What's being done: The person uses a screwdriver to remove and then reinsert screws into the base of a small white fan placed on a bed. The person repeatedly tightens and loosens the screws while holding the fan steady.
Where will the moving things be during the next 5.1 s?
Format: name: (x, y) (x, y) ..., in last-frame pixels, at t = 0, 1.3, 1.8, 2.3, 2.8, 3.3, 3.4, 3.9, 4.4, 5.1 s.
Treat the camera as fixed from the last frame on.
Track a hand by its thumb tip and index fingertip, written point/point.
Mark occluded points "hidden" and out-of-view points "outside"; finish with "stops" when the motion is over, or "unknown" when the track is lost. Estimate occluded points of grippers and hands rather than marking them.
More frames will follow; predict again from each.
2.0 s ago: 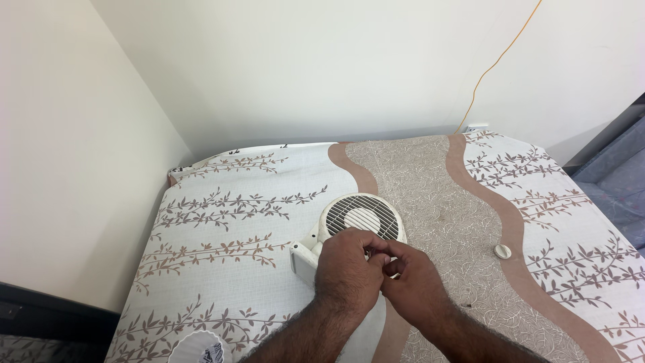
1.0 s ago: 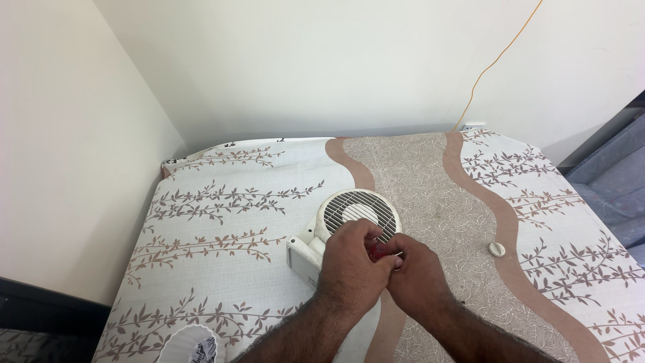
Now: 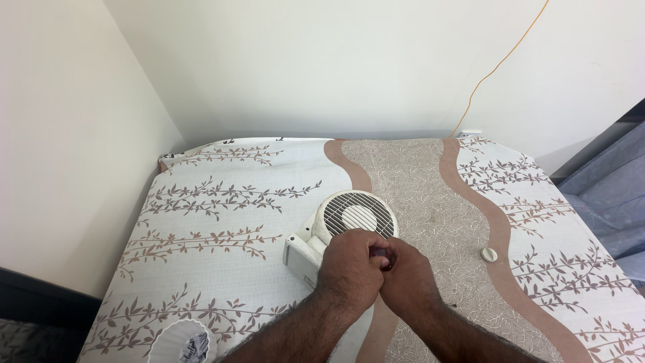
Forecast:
small white fan: (349, 231) (339, 238) (338, 238) (337, 239) (339, 238) (339, 239) (339, 238) (340, 238) stops
red-handled screwdriver: (381, 253) (359, 272) (360, 270) (359, 273) (362, 276) (362, 277) (361, 277) (359, 281) (359, 278) (406, 240)
left hand: (385, 261)/(385, 258) (349, 302)/(333, 251) (349, 300)/(330, 250) (346, 301)/(328, 251) (351, 301)/(332, 251) (352, 303)/(333, 253) (352, 303)/(333, 254) (352, 304)/(334, 253) (347, 300)/(330, 251) (344, 305)/(325, 252)
right hand: (374, 263)/(377, 262) (358, 270)/(372, 263) (354, 261)/(372, 257) (357, 273)/(371, 259) (359, 280)/(374, 265) (360, 269)/(376, 259) (360, 273)/(375, 264) (365, 287)/(372, 265) (369, 273)/(371, 259) (403, 241)/(403, 252)

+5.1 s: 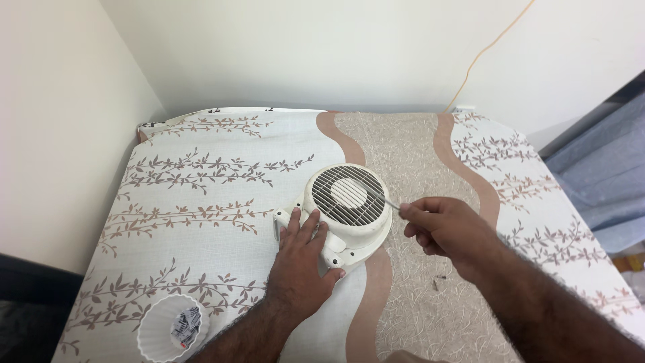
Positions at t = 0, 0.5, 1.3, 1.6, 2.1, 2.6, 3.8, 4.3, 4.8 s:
red-handled screwdriver: (405, 211) (448, 257) (445, 277) (442, 277) (424, 251) (413, 248) (394, 246) stops
small dark screw: (435, 285) hidden hidden hidden hidden hidden (376, 245) stops
left hand: (341, 274)/(322, 222) (341, 274)/(321, 222) (343, 270)/(321, 216) (328, 267)/(310, 214) (289, 235)/(295, 199) (292, 225)/(294, 188) (287, 226)/(296, 190) stops
right hand: (402, 211)/(401, 222) (447, 260)/(440, 263) (431, 290)/(440, 294) (430, 286)/(437, 293) (411, 262)/(412, 264) (400, 252)/(399, 255) (381, 250)/(378, 252) (378, 250)/(381, 258) (378, 254)/(385, 264)

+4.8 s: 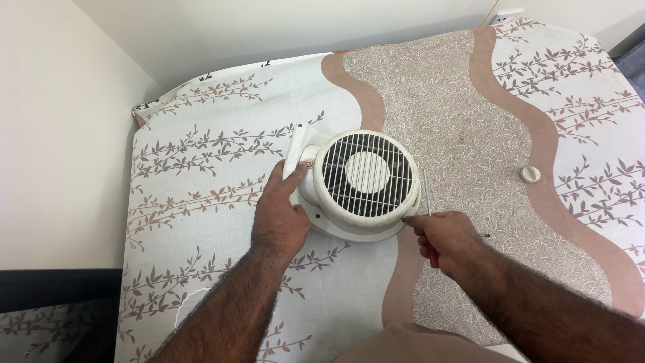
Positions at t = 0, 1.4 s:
red-handled screwdriver: (429, 216) (464, 200)
left hand: (297, 210)/(304, 165) (325, 207)/(302, 158)
right hand: (408, 221)/(417, 231) (467, 212)/(473, 198)

